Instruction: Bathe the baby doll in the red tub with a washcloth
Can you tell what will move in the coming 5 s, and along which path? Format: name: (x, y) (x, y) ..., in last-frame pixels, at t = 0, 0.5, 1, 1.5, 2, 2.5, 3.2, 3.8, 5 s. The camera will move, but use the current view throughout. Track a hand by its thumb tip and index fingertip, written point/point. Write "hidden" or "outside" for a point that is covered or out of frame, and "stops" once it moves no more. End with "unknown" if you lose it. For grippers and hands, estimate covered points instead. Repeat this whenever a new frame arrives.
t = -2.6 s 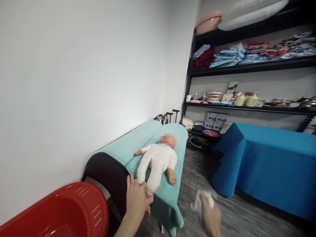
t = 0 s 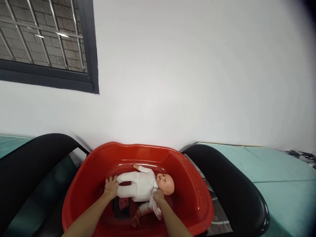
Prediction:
white washcloth: hidden (155, 204) outside outside outside outside outside outside outside

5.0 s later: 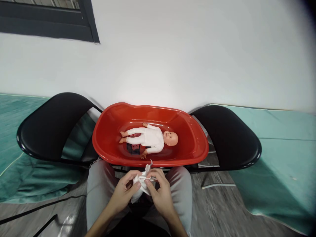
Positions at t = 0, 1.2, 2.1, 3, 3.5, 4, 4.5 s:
white washcloth: (142, 182) (136, 181) (143, 183) (143, 186) (144, 187) (140, 184) (146, 177)
left hand: (141, 182)/(143, 175) (127, 167)/(131, 166) (134, 177)/(139, 173) unknown
right hand: (147, 179)/(146, 179) (140, 192)/(143, 184) (157, 172)/(157, 166) (155, 172)/(153, 170) (154, 173)/(154, 171) (151, 178)/(151, 169) (151, 178)/(156, 163)

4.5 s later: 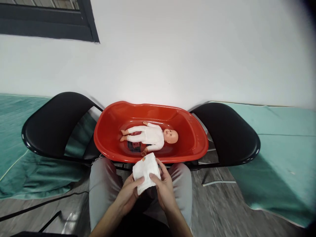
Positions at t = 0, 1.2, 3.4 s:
white washcloth: (146, 172) (145, 173) (178, 133)
right hand: (150, 172)/(155, 159) (150, 169)/(148, 163) (178, 136)/(175, 132)

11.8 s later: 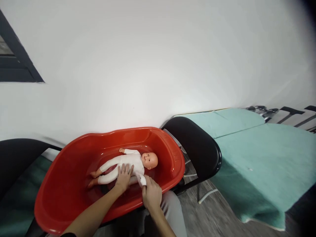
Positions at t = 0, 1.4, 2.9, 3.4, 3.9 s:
baby doll with white body: (128, 165) (126, 172) (124, 169) stops
white washcloth: (141, 180) (148, 173) (141, 169) (136, 176) (130, 187)
left hand: (129, 184)/(133, 165) (127, 172)/(129, 166) (125, 167)/(125, 171) unknown
right hand: (147, 185)/(143, 177) (152, 168)/(149, 166) (138, 166)/(140, 165) unknown

